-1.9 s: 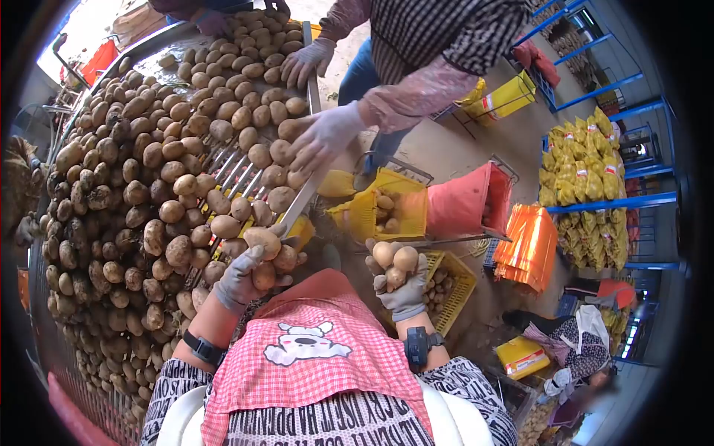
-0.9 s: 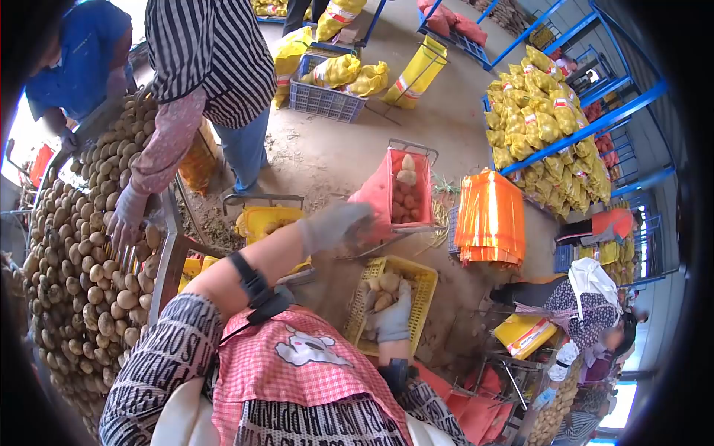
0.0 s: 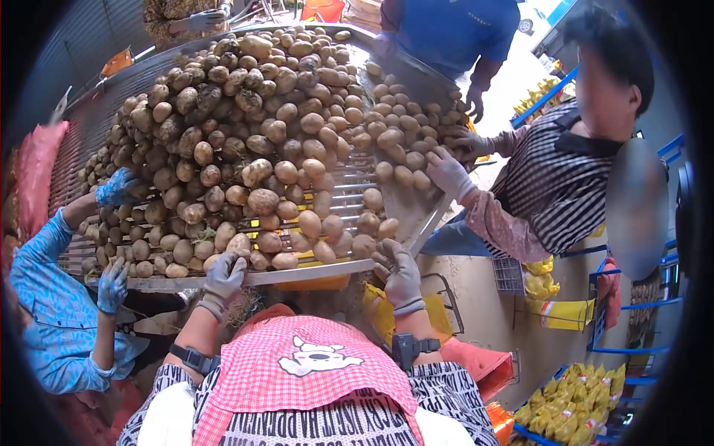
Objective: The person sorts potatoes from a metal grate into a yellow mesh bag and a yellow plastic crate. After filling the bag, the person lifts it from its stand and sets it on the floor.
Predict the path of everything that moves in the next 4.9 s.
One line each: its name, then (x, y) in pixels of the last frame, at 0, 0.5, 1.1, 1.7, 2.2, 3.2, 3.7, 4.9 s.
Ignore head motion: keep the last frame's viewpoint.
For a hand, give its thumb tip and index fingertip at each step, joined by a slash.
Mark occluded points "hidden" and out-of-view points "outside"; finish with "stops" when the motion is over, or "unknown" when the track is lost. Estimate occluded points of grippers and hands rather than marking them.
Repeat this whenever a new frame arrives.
handful of round potatoes: hidden hidden hidden hidden hidden hidden (401, 203) (405, 309)
left hand: (244, 262)/(246, 257) (223, 252)/(222, 248) (225, 248)/(220, 246) (224, 247)/(220, 246) (224, 246)/(220, 245) (223, 246)/(221, 245) (243, 233)/(244, 226) (300, 208)/(297, 195)
right hand: (400, 247)/(389, 242) (346, 166)/(348, 160) (349, 142)/(358, 144) (338, 141)/(347, 129) (323, 134)/(312, 111) (389, 172)/(390, 164) (415, 185)/(408, 176) (427, 302)/(416, 287)

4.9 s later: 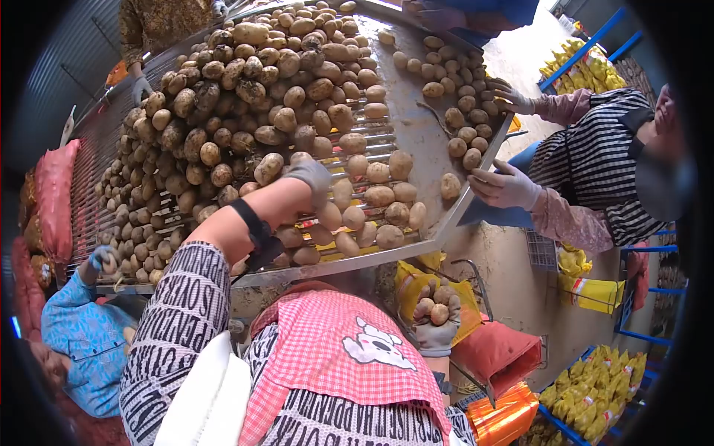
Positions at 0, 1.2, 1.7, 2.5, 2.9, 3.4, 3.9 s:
handful of round potatoes: (435, 306) (454, 339) (499, 392) (495, 389) hidden hidden hidden
handful of brown potatoes: (301, 163) (363, 200) (421, 247) hidden hidden hidden hidden
left hand: (320, 201)/(316, 186) (365, 216)/(371, 195) (424, 232)/(440, 235) (483, 366)/(505, 346) (433, 306)/(440, 289) (263, 262)/(261, 251) (250, 266)/(250, 253)
right hand: (458, 299)/(447, 280) (476, 343)/(470, 325) (509, 399)/(507, 387) (510, 393)/(506, 388) (521, 346)/(517, 335) (378, 259)/(375, 250) (271, 225)/(256, 205)

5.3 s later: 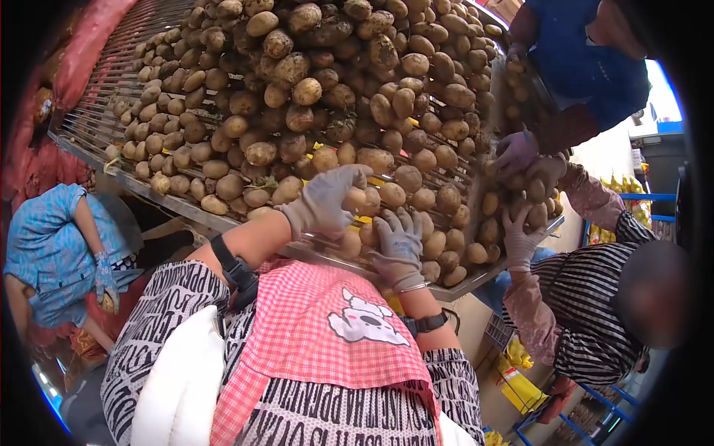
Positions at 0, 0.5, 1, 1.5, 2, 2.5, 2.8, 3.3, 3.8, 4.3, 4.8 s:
handful of smooth pale potatoes: hidden (409, 237) (405, 268) (397, 271) (399, 287) (386, 274) (388, 275) (428, 309) (414, 376) (381, 408) (414, 432)
handful of dirty potatoes: hidden hidden hidden hidden hidden hidden hidden hidden (416, 262) (427, 272) (390, 366)
left hand: (354, 218)/(362, 188) (355, 216)/(360, 192) (351, 196)/(359, 166) (352, 181)/(352, 180) (358, 197)/(362, 193) (376, 283)/(396, 266) (377, 274)/(385, 264) (418, 283)/(434, 268) (407, 274)/(414, 269) (426, 279)/(435, 270) (401, 373)/(406, 366)
right hand: (369, 250)/(376, 218) (398, 250)/(413, 218) (420, 252)/(406, 244) (411, 255)/(399, 245) (418, 276)/(400, 249) (411, 260)/(395, 241) (416, 259)/(398, 240) (455, 316)/(444, 283) (430, 389)/(435, 368) (389, 421)/(397, 407) (408, 441)/(412, 431)

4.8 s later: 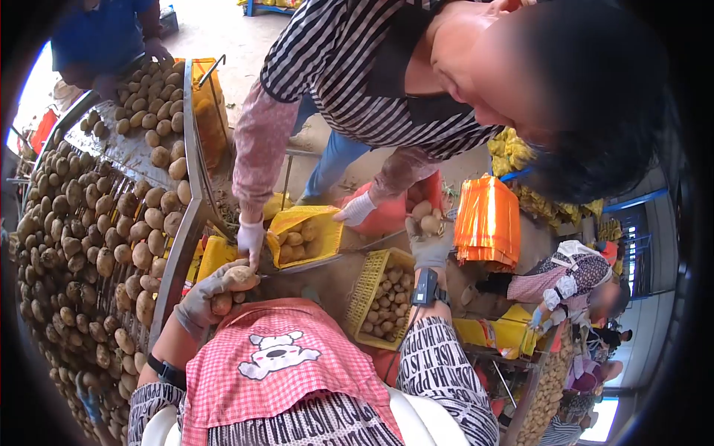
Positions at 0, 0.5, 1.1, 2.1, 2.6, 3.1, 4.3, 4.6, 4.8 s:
empty yellow mesh bag: hidden hidden hidden hidden hidden hidden (202, 290) (215, 262) (233, 251)
left hand: (235, 275)/(250, 261) (396, 291)/(393, 255) (240, 314)/(244, 321) (218, 310)/(220, 311) (206, 308)/(208, 308) (182, 310)/(186, 307) (172, 291)/(185, 294) (180, 243)/(191, 245) (198, 234)/(201, 239)
right hand: (442, 226)/(426, 221) (399, 265)/(376, 261) (395, 236)/(377, 235) (308, 311)/(305, 315) (292, 309)/(287, 314) (273, 304)/(267, 310) (255, 248)/(240, 240) (284, 250)/(278, 245) (305, 233)/(298, 227)

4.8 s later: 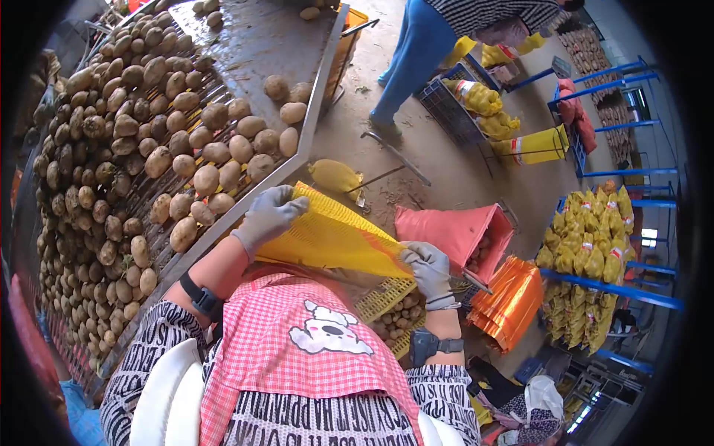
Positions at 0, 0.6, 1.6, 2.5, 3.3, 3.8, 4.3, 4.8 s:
empty yellow mesh bag: (332, 236) (398, 243) (360, 237) (368, 219) (372, 201) (380, 195) (381, 199) (380, 218)
left hand: (305, 202)/(302, 206) (420, 237)/(426, 220) (369, 242)/(360, 229) (357, 197)/(361, 191) (363, 161)/(369, 153) (369, 157)/(373, 156) (343, 190)/(341, 172) (344, 224)/(337, 231)
right hand: (406, 255)/(403, 247) (453, 256)/(457, 252) (386, 244)/(383, 241) (394, 230)/(398, 222) (421, 209)/(424, 198) (418, 193)/(415, 181) (404, 231)/(420, 224) (405, 251)/(408, 260)

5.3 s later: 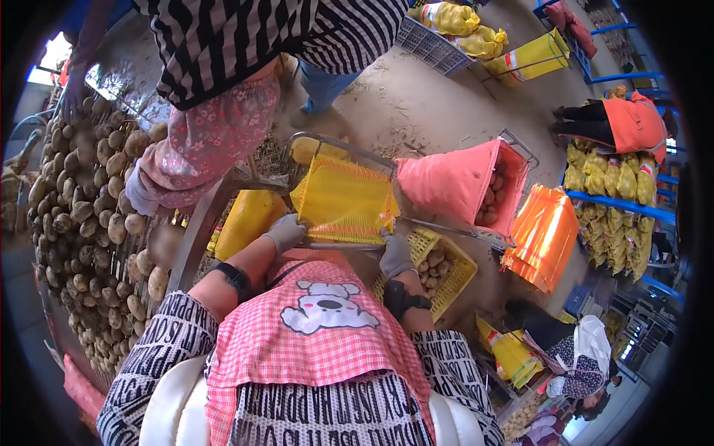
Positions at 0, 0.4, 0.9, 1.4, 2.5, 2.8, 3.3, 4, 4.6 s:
heap of muddy potatoes: hidden hidden hidden hidden (81, 334) (97, 343) (101, 334) (100, 229) (128, 187)
left hand: (306, 222)/(307, 226) (292, 245)/(284, 232) (138, 304)/(128, 296) (159, 216)/(136, 187) (132, 359)/(125, 372) (123, 357)/(120, 363) (117, 334)/(119, 344) (104, 230)/(87, 236) (61, 275)/(57, 272)
right hand: (384, 226)/(376, 228) (390, 235)/(403, 232) (331, 289)/(343, 273) (320, 238)/(325, 221) (89, 326)/(73, 322) (80, 326)/(70, 317) (93, 320)/(84, 308) (106, 217)/(91, 202) (103, 161)/(79, 130)

